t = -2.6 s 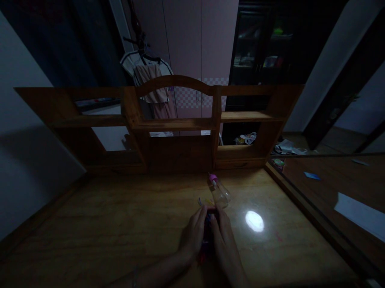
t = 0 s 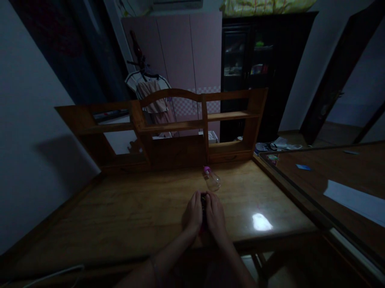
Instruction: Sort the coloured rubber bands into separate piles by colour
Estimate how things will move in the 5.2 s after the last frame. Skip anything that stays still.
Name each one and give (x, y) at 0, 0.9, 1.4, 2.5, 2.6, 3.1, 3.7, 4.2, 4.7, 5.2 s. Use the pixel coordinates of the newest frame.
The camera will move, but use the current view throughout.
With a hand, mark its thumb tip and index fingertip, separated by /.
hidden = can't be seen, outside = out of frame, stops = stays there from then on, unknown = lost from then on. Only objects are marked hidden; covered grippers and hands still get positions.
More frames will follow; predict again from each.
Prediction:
right hand: (209, 196)/(203, 193) (204, 198)/(200, 195) (207, 198)/(204, 191) (200, 231)/(214, 189) (200, 232)/(214, 189) (211, 215)/(216, 193) (203, 231)/(209, 194) (210, 218)/(210, 209) (210, 217)/(208, 207) (210, 217)/(207, 205)

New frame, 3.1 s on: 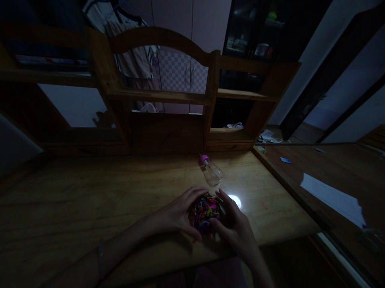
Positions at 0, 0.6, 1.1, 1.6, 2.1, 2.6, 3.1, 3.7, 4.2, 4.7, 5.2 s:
left hand: (198, 244)/(209, 192) (200, 242)/(210, 193) (205, 223)/(208, 213) (205, 223)/(206, 219) (203, 222)/(204, 220) (202, 210)/(202, 209) (199, 206)/(203, 205) (206, 216)/(211, 214) (207, 221)/(212, 218) stops
right hand: (214, 219)/(221, 192) (205, 241)/(214, 194) (215, 225)/(216, 214) (215, 222)/(213, 210) (214, 222)/(210, 208) (218, 217)/(210, 208) (217, 218)/(211, 209) (216, 222)/(213, 213) (218, 221)/(216, 219) (217, 220)/(214, 219) (218, 222)/(214, 222)

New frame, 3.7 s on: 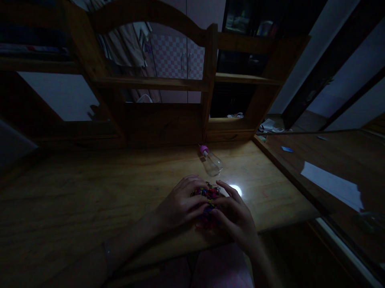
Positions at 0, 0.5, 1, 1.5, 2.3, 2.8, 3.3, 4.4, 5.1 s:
left hand: (206, 205)/(211, 203) (207, 209)/(212, 207) (207, 210)/(213, 207) (207, 210)/(212, 208) (208, 213)/(213, 209) (208, 212)/(212, 208) (208, 212)/(213, 208) (208, 216)/(213, 212) (210, 218)/(216, 211)
right hand: (216, 210)/(213, 202) (218, 209)/(216, 208) (217, 209)/(214, 207) (218, 210)/(215, 210) (218, 210)/(214, 208) (218, 211)/(215, 204) (219, 211)/(214, 209) (216, 215)/(212, 215) (214, 217)/(210, 216)

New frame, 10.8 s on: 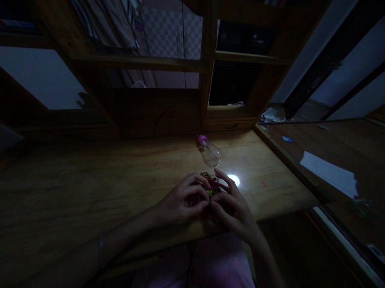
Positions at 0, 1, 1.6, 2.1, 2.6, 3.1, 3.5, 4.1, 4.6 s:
left hand: (207, 204)/(210, 203) (210, 214)/(210, 205) (210, 212)/(212, 204) (204, 205)/(210, 205) (211, 218)/(213, 209) (212, 218)/(207, 210) (212, 218)/(208, 211) (210, 211)/(207, 206) (212, 211)/(210, 209)
right hand: (214, 204)/(211, 205) (217, 203)/(214, 202) (216, 202)/(214, 202) (218, 199)/(213, 197) (223, 201)/(219, 199) (229, 197)/(227, 194) (222, 199)/(218, 196) (219, 201)/(215, 198) (218, 202)/(213, 200)

